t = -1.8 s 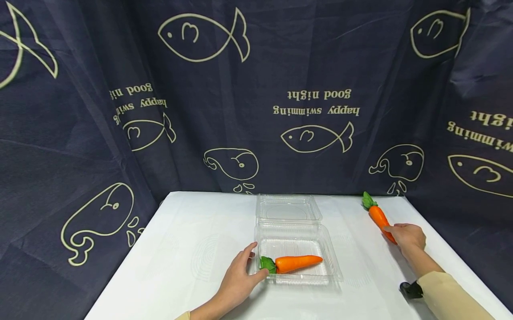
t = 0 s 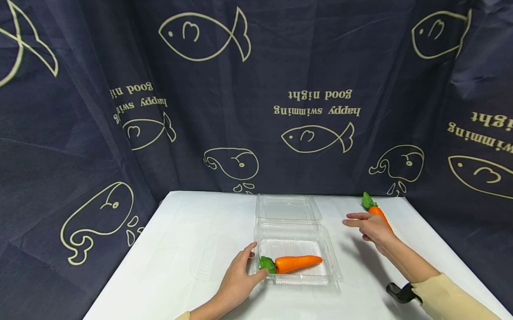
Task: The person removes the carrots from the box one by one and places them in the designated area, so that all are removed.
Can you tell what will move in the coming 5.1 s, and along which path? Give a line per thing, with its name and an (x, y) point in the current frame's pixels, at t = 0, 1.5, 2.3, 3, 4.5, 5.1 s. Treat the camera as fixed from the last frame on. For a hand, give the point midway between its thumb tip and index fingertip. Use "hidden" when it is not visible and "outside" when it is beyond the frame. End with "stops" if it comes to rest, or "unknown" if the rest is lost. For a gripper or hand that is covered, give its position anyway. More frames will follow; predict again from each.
right hand: (347, 221) (308, 228) (299, 238) (295, 256) (293, 260) (297, 259)

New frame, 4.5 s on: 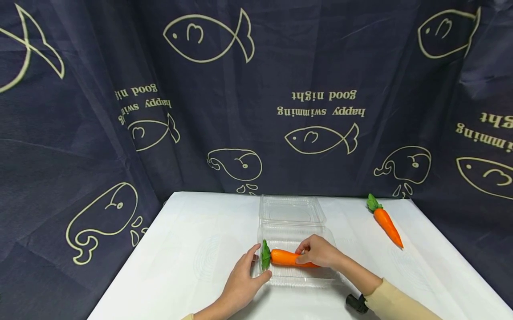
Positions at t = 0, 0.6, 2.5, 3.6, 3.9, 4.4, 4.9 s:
orange toy carrot with green leaves: (289, 260) (290, 257) (287, 255) (287, 256) (286, 253) (289, 249) (293, 243)
right hand: (297, 262) (301, 261) (295, 260) (297, 260) (296, 260) (298, 255) (303, 251)

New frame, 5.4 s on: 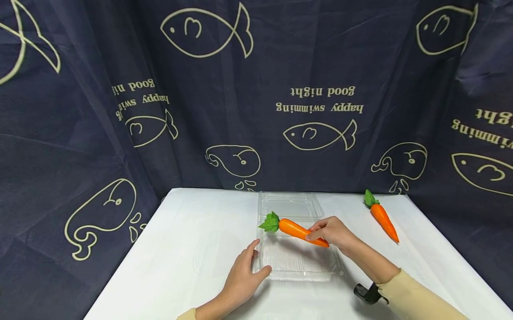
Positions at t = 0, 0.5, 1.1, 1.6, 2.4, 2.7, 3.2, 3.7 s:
orange toy carrot with green leaves: (297, 231) (309, 223) (324, 210) (333, 206) (341, 206) (342, 211) (343, 217) (343, 218)
right hand: (309, 239) (319, 230) (333, 218) (342, 214) (348, 215) (350, 221) (352, 226) unknown

